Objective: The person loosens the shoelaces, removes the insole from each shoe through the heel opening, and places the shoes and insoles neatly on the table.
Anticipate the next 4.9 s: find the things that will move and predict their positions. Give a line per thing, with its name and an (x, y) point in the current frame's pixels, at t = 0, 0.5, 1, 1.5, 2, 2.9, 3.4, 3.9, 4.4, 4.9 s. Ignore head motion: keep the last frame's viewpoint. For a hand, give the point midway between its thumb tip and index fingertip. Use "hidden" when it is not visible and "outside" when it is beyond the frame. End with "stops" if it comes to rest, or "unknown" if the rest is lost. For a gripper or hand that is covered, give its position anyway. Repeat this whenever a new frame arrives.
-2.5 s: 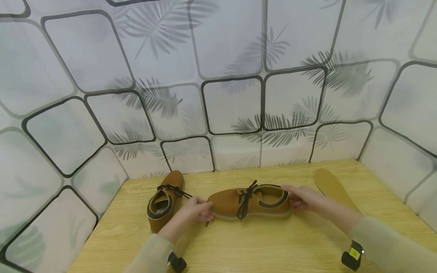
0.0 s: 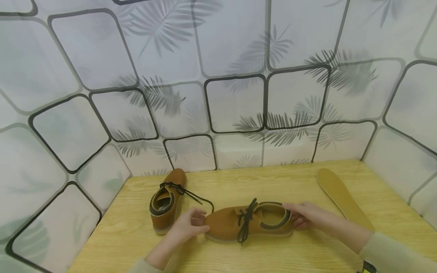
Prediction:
right hand: (284, 212) (285, 212) (285, 204) (277, 197) (266, 196) (254, 202) (252, 206) (251, 209) (251, 210) (255, 206)

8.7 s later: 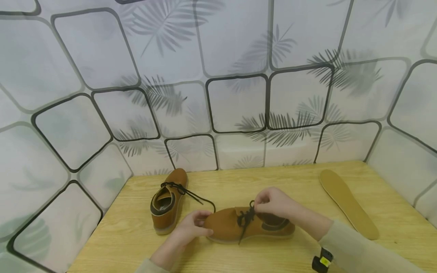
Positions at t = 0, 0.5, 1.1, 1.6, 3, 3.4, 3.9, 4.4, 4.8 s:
right hand: (255, 210) (259, 204) (253, 211) (257, 206) (255, 208) (257, 204) (261, 201) (254, 208) (255, 210)

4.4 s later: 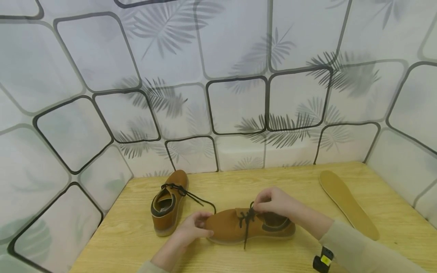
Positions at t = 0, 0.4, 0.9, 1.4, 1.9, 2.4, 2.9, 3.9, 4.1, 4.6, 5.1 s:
right hand: (254, 208) (255, 211) (258, 208) (261, 205) (266, 197) (258, 189) (260, 179) (266, 172) (269, 172) (262, 180) (256, 199)

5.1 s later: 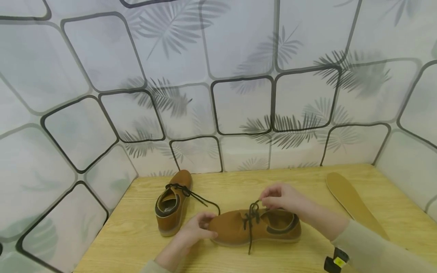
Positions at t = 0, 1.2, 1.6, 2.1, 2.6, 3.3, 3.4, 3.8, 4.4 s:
right hand: (261, 201) (256, 214) (255, 216) (256, 216) (257, 210) (255, 215) (255, 214) (259, 207) (256, 213)

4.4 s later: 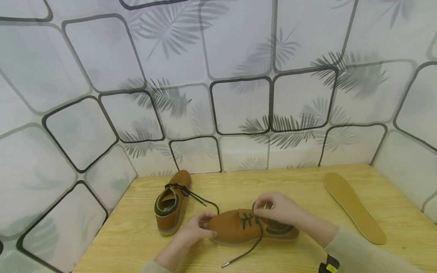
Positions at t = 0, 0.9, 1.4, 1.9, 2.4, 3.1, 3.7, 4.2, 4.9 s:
right hand: (254, 212) (255, 208) (258, 202) (256, 207) (256, 211) (261, 200) (257, 209) (262, 198) (258, 207)

